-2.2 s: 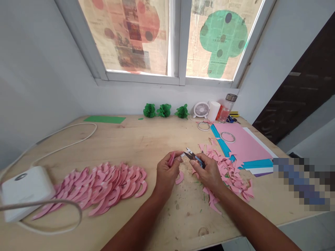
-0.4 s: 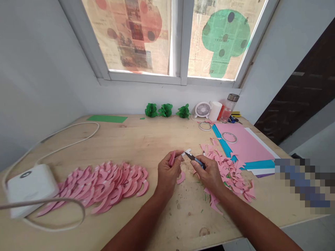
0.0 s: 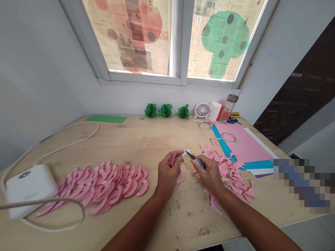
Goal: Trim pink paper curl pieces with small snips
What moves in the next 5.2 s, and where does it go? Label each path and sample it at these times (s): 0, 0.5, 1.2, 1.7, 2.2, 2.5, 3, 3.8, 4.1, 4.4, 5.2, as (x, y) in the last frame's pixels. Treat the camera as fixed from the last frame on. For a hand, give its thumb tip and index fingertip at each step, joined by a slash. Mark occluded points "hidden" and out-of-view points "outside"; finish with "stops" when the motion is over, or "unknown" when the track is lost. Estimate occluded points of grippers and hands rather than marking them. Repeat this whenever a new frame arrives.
small blue-handled snips: (195, 158) (208, 148) (212, 147) (195, 158) (191, 163) (191, 164) (190, 163) (189, 165) (189, 166) (189, 166) (203, 155)
pink paper curl piece: (172, 158) (181, 162) (194, 163) (171, 157) (171, 161) (170, 161) (171, 160) (170, 158) (172, 163) (172, 161) (166, 156)
thin tape roll ring: hidden (193, 158) (208, 165) (197, 163) stops
left hand: (184, 157)/(183, 154) (192, 163)/(192, 157) (203, 165)/(204, 160) (182, 156)/(180, 152) (182, 159)/(182, 157) (182, 160)/(182, 159) (182, 159)/(181, 161) (180, 160)/(179, 155) (180, 161)/(180, 159) (180, 161)/(179, 157) (179, 158)/(173, 153)
right hand: (194, 161)/(193, 166) (205, 151)/(205, 156) (209, 151)/(208, 152) (195, 163)/(196, 160) (191, 168)/(192, 163) (191, 168)/(192, 163) (190, 168)/(192, 163) (189, 170)/(191, 166) (189, 170)/(190, 166) (188, 170)/(191, 167) (203, 159)/(206, 160)

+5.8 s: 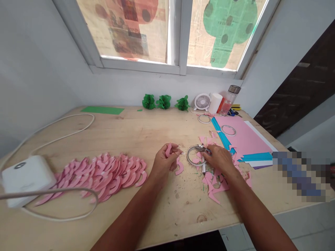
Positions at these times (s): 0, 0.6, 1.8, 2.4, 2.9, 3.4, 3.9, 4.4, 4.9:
small blue-handled snips: (204, 149) hidden hidden hidden (211, 154) stops
pink paper curl piece: (168, 150) (171, 151) (173, 152) (180, 158) (182, 161) (182, 162) (186, 158) stops
left hand: (182, 153)/(177, 148) (184, 157)/(181, 149) (185, 159)/(182, 149) (188, 162)/(188, 146) (190, 163)/(194, 157) (188, 164)/(191, 150) (189, 160)/(193, 148) (188, 160)/(187, 143) (189, 160)/(184, 142)
right hand: (203, 153)/(208, 155) (197, 153)/(193, 153) (191, 158)/(192, 161) (191, 158)/(189, 149) (191, 162)/(185, 152) (191, 160)/(186, 149) (193, 158)/(189, 149) (194, 157)/(191, 147) (193, 160)/(189, 148)

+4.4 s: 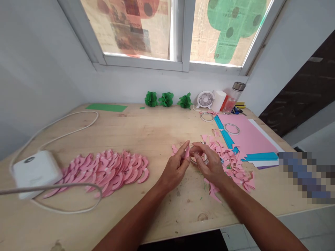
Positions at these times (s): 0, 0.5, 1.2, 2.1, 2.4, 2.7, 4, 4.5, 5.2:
pink paper curl piece: (187, 153) (187, 155) (187, 155) (183, 163) (183, 162) (181, 159) (181, 159) (180, 160) (183, 160)
left hand: (190, 158)/(189, 141) (190, 158)/(185, 140) (191, 159)/(186, 140) (189, 155)/(182, 140) (188, 154)/(180, 140) (185, 153)/(177, 139) (183, 151)/(176, 139) (181, 151)/(174, 138) (184, 153)/(177, 140)
right hand: (196, 155)/(192, 146) (195, 158)/(190, 147) (193, 158)/(189, 147) (194, 158)/(189, 147) (193, 157)/(190, 147) (192, 156)/(187, 149) (191, 156)/(185, 149) (189, 158)/(182, 151) (190, 155)/(188, 154)

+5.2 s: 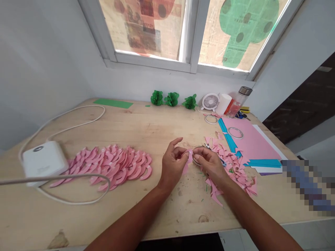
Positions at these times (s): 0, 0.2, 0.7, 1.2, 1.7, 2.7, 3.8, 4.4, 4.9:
pink paper curl piece: (188, 160) (191, 166) (192, 167) (194, 164) (191, 158) (192, 158) (191, 156) stops
left hand: (189, 154)/(183, 140) (193, 157)/(187, 142) (195, 157)/(190, 144) (199, 160)/(199, 150) (196, 158)/(191, 143) (191, 156)/(187, 142) stops
right hand: (195, 156)/(192, 155) (194, 156)/(196, 159) (197, 153)/(198, 157) (202, 151)/(199, 147) (203, 150)/(204, 152) (196, 158)/(198, 140) (197, 156)/(200, 140) (196, 155)/(193, 154) (194, 156)/(192, 157)

